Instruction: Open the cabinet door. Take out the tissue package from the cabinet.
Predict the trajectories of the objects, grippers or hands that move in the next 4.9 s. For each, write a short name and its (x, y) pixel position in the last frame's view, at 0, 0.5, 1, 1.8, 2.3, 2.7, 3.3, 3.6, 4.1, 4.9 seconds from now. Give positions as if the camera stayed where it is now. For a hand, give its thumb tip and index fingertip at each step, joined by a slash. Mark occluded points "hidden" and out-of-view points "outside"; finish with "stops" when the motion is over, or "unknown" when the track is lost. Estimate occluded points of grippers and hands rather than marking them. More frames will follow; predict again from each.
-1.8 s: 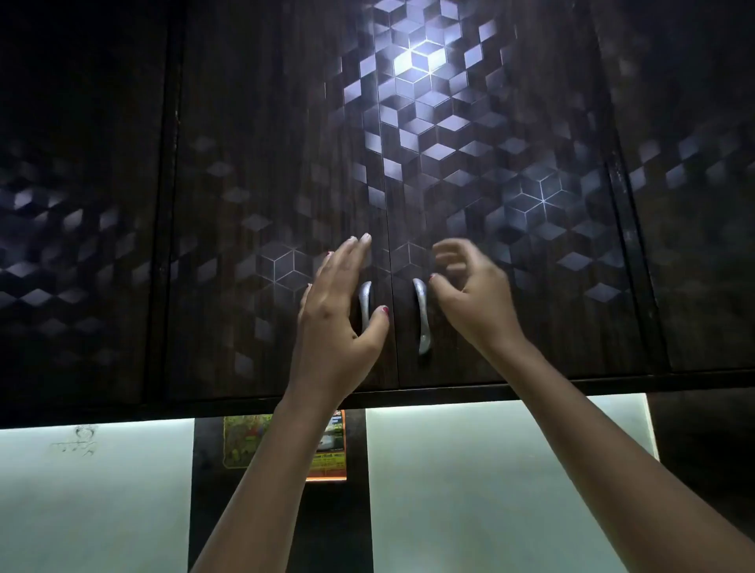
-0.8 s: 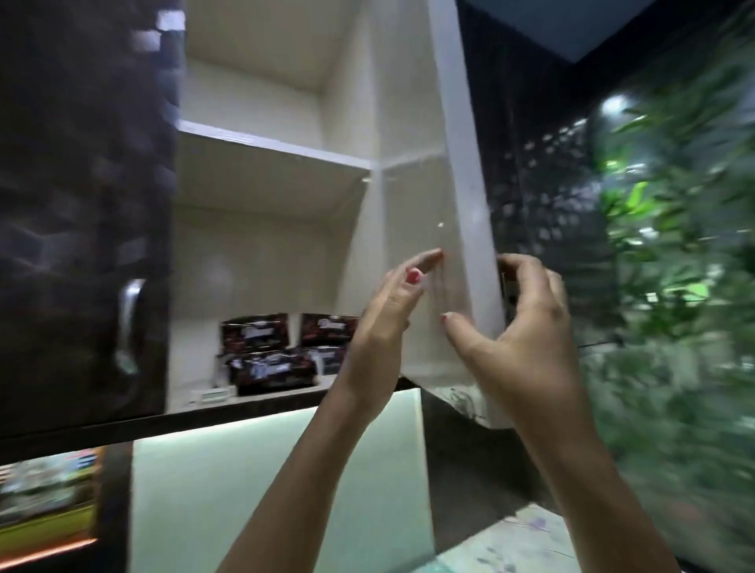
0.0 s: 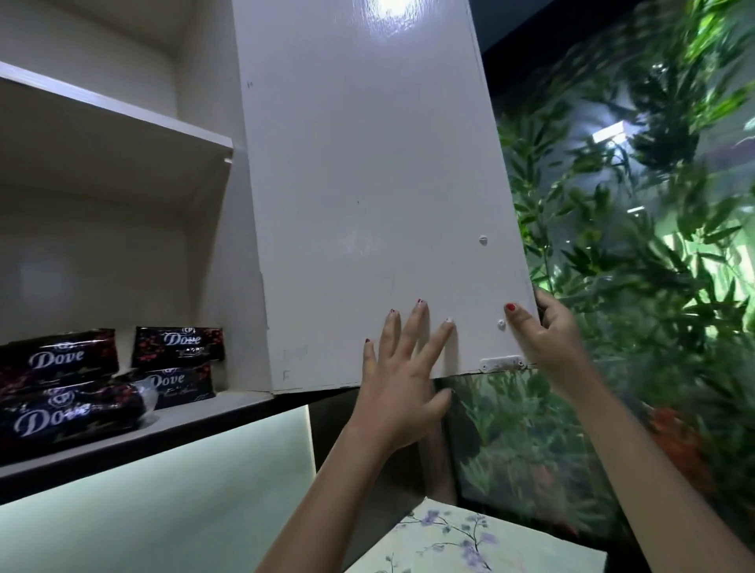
dark patterned cabinet door with white inside: (377, 191) (319, 224) (319, 224) (319, 224) (319, 224) (319, 224) (319, 224) (319, 224) (319, 224) hidden
black and clear Dove tissue wrapper: (68, 417) (68, 417) (68, 417) (68, 417) (68, 417) (68, 417) (68, 417) (63, 418) outside outside
left hand: (449, 384)/(451, 314) (347, 339)/(338, 294) outside unknown
right hand: (503, 306)/(501, 291) (425, 322)/(431, 290) outside unknown

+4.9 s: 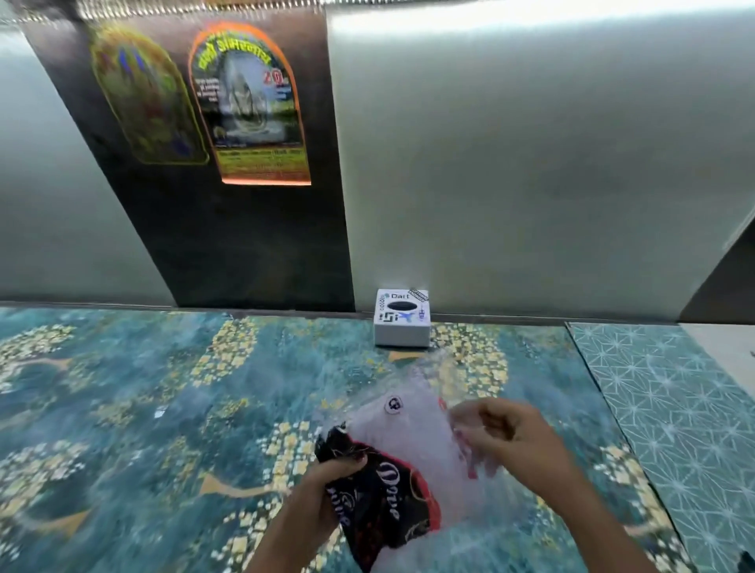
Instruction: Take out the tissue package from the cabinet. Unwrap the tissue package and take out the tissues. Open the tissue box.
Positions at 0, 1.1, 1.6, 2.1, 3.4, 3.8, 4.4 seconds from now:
black and clear Dove tissue wrapper: (395, 484) (385, 425) (416, 413) stops
stack of white tissues: (403, 467) (432, 445) (431, 440) (431, 440) (431, 440) (431, 440) (426, 429)
white tissue box cover with stickers and oval slot: (402, 315) (402, 315) (406, 305) (450, 328) (369, 430) (323, 430) (319, 436)
square tissue box base lid with four black feet: hidden hidden hidden (467, 343) (510, 431) (537, 468) (533, 469)
left hand: (378, 505)/(388, 477) (384, 413)/(374, 413) (414, 336)/(413, 302) (440, 374)/(439, 336) (316, 411)/(355, 413) (286, 436)/(300, 445) (433, 433)/(384, 424)
right hand: (453, 439)/(447, 420) (430, 432)/(449, 415) (471, 386)/(473, 376) (512, 376)/(508, 355) (574, 441)/(528, 422) (553, 437)/(560, 435) (443, 426)/(463, 399)

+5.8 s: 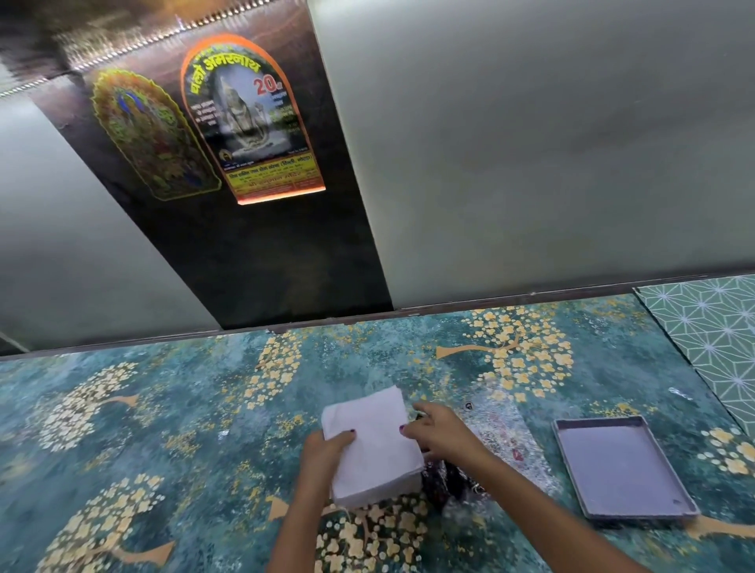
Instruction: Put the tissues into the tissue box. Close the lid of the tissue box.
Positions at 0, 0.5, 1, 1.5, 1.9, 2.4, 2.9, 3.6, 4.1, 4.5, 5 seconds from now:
stack of white tissues: (372, 443) (364, 436) (369, 444) (377, 452) (374, 452) (413, 472) (403, 470) hidden hidden hidden hidden
white tissue box cover with stickers and oval slot: (377, 487) (377, 487) (377, 487) (374, 453) (373, 454) (411, 471) (417, 513) (417, 513) (417, 513) (410, 519) (409, 494)
square tissue box base lid with four black feet: (622, 468) (622, 468) (622, 468) (622, 468) (618, 464) (552, 392) (453, 399) (416, 458) (411, 460) (404, 466) (406, 472)
left hand: (354, 432)/(347, 433) (372, 456)/(364, 408) (372, 474)/(362, 430) (367, 456)/(363, 425) (333, 469)/(337, 460) (371, 482)/(366, 468) (504, 516)/(508, 483) (360, 460)/(356, 442) (386, 451)/(367, 423) (378, 461)/(356, 426) (384, 464)/(361, 439)
right hand: (399, 430)/(406, 403) (376, 457)/(369, 405) (379, 469)/(376, 418) (411, 448)/(400, 426) (588, 531)/(599, 513) (593, 392)/(582, 386) (501, 398)/(488, 393) (445, 405)/(446, 434) (438, 414)/(440, 438) (429, 428)/(440, 435) (430, 444)/(448, 409)

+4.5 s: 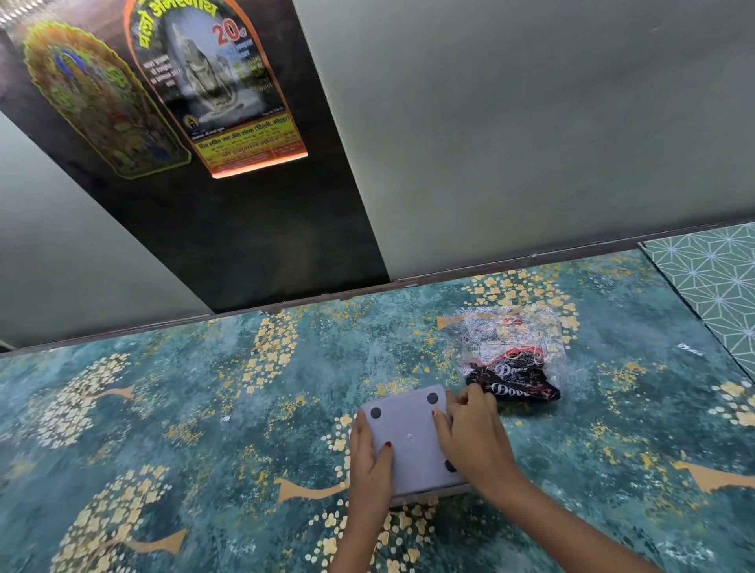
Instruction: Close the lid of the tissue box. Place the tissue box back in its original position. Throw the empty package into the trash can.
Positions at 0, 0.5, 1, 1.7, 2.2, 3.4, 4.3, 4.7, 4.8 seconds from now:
black and clear Dove tissue wrapper: (511, 359) (511, 359) (511, 359) (511, 359) (511, 359) (511, 359) (533, 415) (514, 489) (507, 547)
white tissue box cover with stickers and oval slot: (422, 495) (420, 471) (421, 469) (427, 429) (433, 333) (420, 276) (420, 283) stops
left hand: (386, 439)/(361, 405) (392, 441)/(367, 417) (389, 439)/(393, 431) (374, 396)/(438, 383) (419, 339)/(416, 345) (408, 293)/(409, 285) (510, 427)/(504, 378) (499, 481)/(511, 452) (501, 516)/(511, 484)
right hand: (437, 404)/(448, 408) (439, 419)/(455, 382) (440, 417)/(435, 406) (457, 405)/(469, 350) (442, 305)/(462, 292) (429, 302)/(434, 284) (527, 442)/(505, 413) (487, 515)/(483, 454) outside/(464, 515)

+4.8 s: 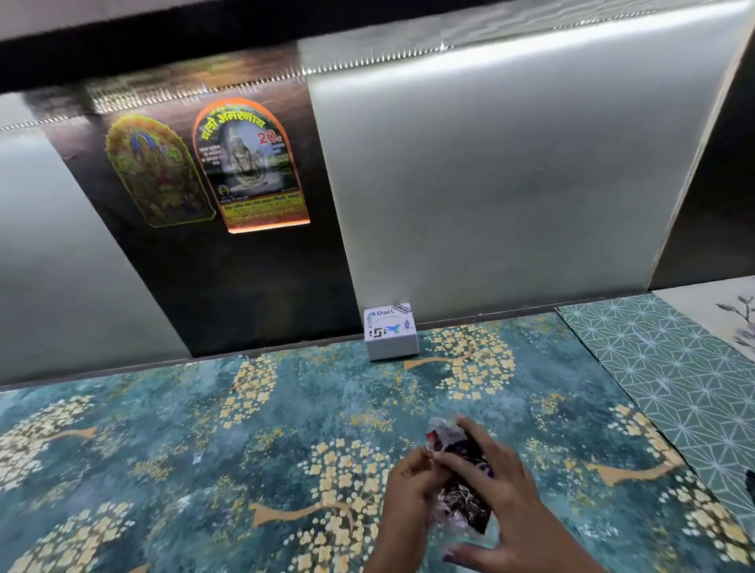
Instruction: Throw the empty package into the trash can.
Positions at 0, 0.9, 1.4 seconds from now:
black and clear Dove tissue wrapper: (458, 475) outside outside
left hand: (455, 482)/(462, 455) outside outside
right hand: (437, 544)/(428, 462) outside outside

